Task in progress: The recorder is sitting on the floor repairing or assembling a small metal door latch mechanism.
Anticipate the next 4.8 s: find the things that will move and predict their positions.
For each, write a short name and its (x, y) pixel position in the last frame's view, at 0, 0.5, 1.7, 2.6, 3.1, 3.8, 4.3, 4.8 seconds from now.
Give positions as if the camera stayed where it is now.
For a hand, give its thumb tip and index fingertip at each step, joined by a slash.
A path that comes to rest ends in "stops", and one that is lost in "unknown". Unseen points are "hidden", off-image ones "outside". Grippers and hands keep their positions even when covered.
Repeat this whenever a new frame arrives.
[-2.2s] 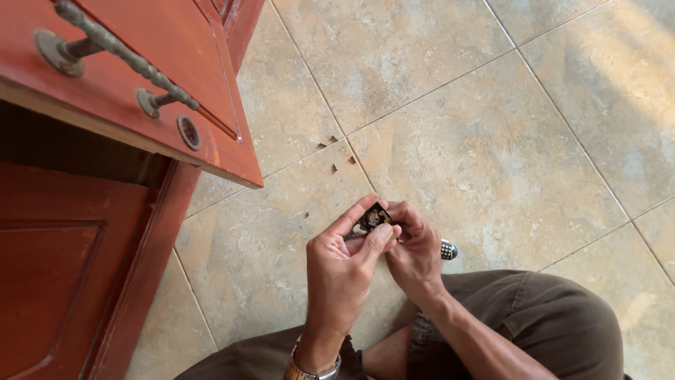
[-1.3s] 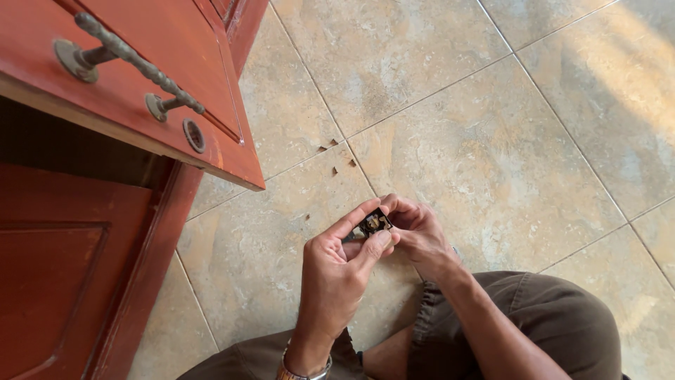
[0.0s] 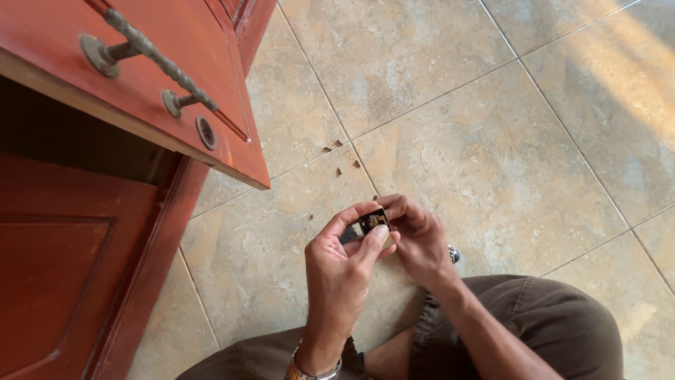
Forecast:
left hand: (383, 226)/(379, 205) (380, 231)/(378, 207) (381, 232)/(363, 195) (382, 226)/(381, 210) (377, 223)/(368, 206) (389, 230)/(384, 209) (393, 235)/(378, 211) (396, 236)/(381, 206)
right hand: (383, 233)/(376, 225) (379, 223)/(377, 219) (382, 226)/(384, 219) (378, 229)/(380, 222) (371, 238)/(369, 220) (374, 244)/(375, 244) (374, 243)/(370, 247) (372, 238)/(366, 235)

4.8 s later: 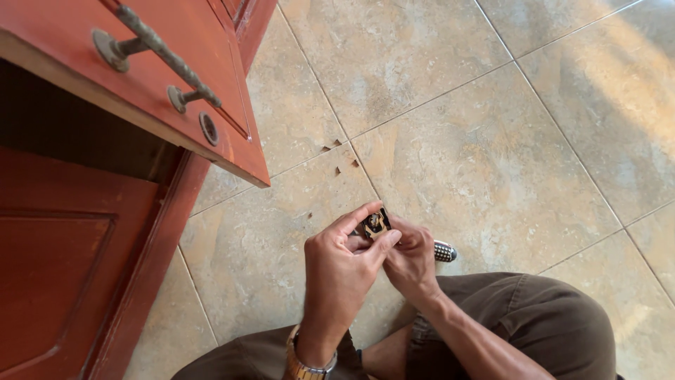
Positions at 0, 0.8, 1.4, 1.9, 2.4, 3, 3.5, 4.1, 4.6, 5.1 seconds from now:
black square lock housing: (377, 223) (383, 223) (381, 224) (368, 214) (367, 209) (371, 204) (385, 199) (384, 189) (372, 223) (380, 223)
forked brass latch bolt: (377, 229) (384, 229) (384, 226) (369, 217) (369, 216) (373, 216) (367, 259) (362, 291) stops
left hand: (396, 233)/(380, 203) (392, 235)/(381, 203) (392, 235)/(384, 203) (371, 225)/(371, 193) (382, 229)/(373, 192) (380, 217)/(373, 187) (363, 261)/(358, 240) (362, 260)/(366, 258) (355, 211)/(377, 193) (392, 227)/(383, 200)
right hand: (371, 236)/(366, 233) (378, 241)/(369, 217) (371, 237)/(369, 224) (380, 229)/(375, 222) (383, 220)/(375, 213) (382, 220)/(375, 213) (391, 214)/(383, 208) (394, 210)/(382, 206) (376, 230)/(371, 206) (386, 227)/(376, 216)

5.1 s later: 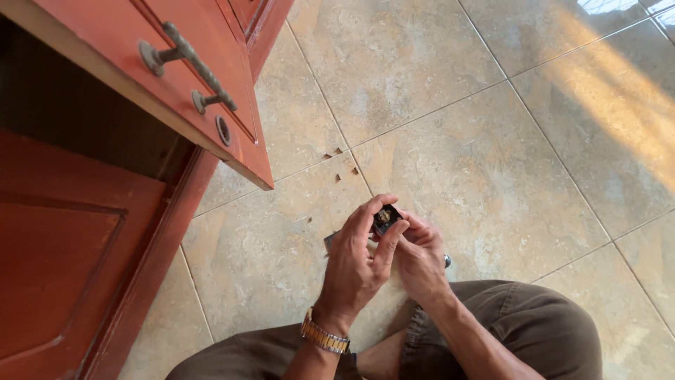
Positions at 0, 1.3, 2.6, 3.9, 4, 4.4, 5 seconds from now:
left hand: (400, 221)/(391, 196) (399, 220)/(376, 198) (407, 238)/(387, 204) (402, 228)/(382, 202) (399, 227)/(379, 202) (402, 229)/(381, 205) (412, 239)/(396, 209)
right hand: (391, 224)/(382, 214) (375, 228)/(379, 217) (389, 240)/(368, 221) (386, 229)/(370, 212) (384, 230)/(370, 211) (388, 229)/(374, 216) (393, 238)/(371, 224)

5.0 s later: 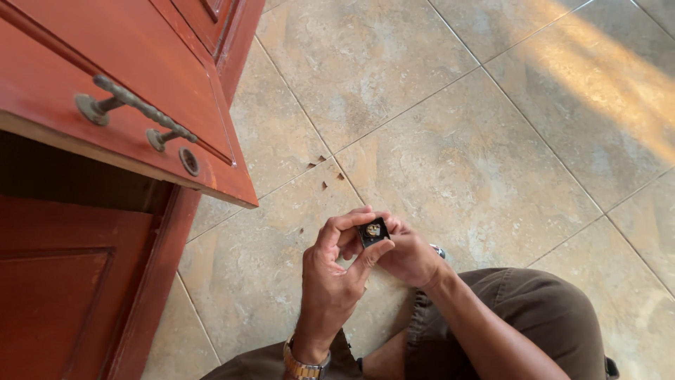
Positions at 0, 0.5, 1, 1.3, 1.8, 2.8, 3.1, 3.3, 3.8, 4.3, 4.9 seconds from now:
black square lock housing: (373, 232) (365, 228) (373, 231) (373, 231) (369, 230) (339, 210) (324, 207) (312, 203) (337, 207) (347, 205) (351, 207)
forked brass latch bolt: hidden hidden hidden hidden hidden (360, 277) (358, 260) (359, 251) (367, 236) (372, 229) (373, 230)
left hand: (391, 245)/(373, 216) (383, 235)/(360, 212) (386, 235)/(363, 224) (389, 239)/(363, 216) (387, 241)/(360, 217) (354, 215)/(337, 199) (341, 210)/(323, 193) (325, 204)/(311, 191) (344, 208)/(342, 194) (357, 215)/(341, 185) (361, 218)/(349, 193)
right hand: (377, 245)/(355, 232) (368, 236)/(361, 225) (369, 239)/(365, 231) (374, 235)/(360, 231) (370, 239)/(351, 231) (366, 281)/(370, 274) (364, 263)/(362, 259) (368, 254)/(367, 250) (380, 239)/(374, 232) (386, 231)/(380, 222) (388, 233)/(382, 219)

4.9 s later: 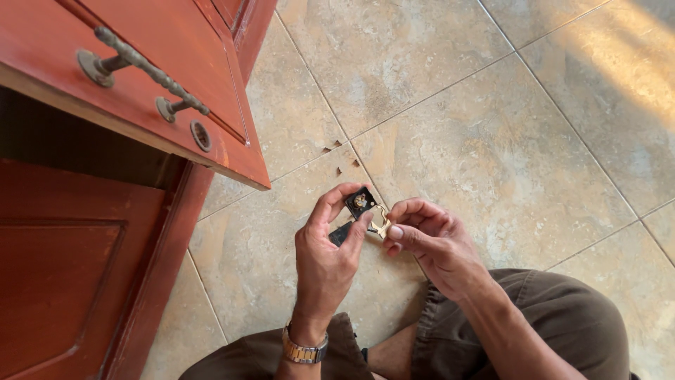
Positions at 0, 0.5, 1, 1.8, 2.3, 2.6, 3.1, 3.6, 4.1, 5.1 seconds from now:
black square lock housing: (360, 202) (372, 207) (374, 209) (375, 212) (377, 212) (378, 213) (382, 208) (378, 207) (370, 203) (396, 205)
forked brass latch bolt: (381, 226) (380, 220) (381, 217) (380, 215) (382, 212) (382, 213) (386, 211) (384, 210) (380, 213) (397, 212)
left hand: (369, 213)/(359, 186) (373, 228)/(368, 187) (376, 228)/(370, 191) (379, 229)/(373, 193) (379, 229)/(370, 193) (378, 231)/(372, 192) (377, 225)/(379, 191) (381, 220)/(377, 194) (368, 212)/(364, 189) (392, 223)/(389, 195)
right hand: (397, 230)/(391, 215) (398, 221)/(392, 209) (400, 220)/(394, 211) (392, 227)/(391, 214) (392, 228)/(393, 215) (391, 230)/(392, 214) (394, 226)/(397, 212) (393, 226)/(394, 210) (398, 222)/(396, 206) (411, 217)/(396, 226)

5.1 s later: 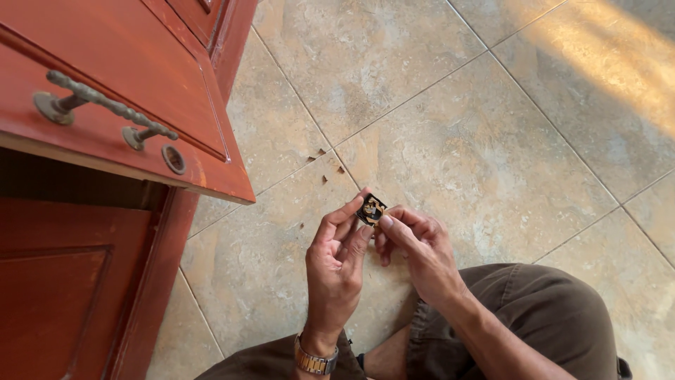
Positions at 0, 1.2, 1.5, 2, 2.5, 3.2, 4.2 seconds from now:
black square lock housing: (371, 209) (368, 208) (368, 209) (364, 211) (360, 209) (358, 212) (353, 215)
forked brass latch bolt: (374, 215) (371, 214) (373, 213) (371, 215) (370, 220) (367, 219) (363, 223)
left hand: (368, 227)/(364, 199) (367, 228)/(360, 199) (369, 229)/(361, 200) (365, 225)/(353, 199) (357, 223)/(346, 195) (355, 223)/(349, 196) (350, 219)/(347, 198)
right hand: (389, 219)/(376, 229) (385, 217)/(369, 228) (387, 218)/(373, 231) (387, 216)/(374, 234) (386, 219)/(374, 235) (380, 221)/(368, 236) (374, 223)/(366, 243)

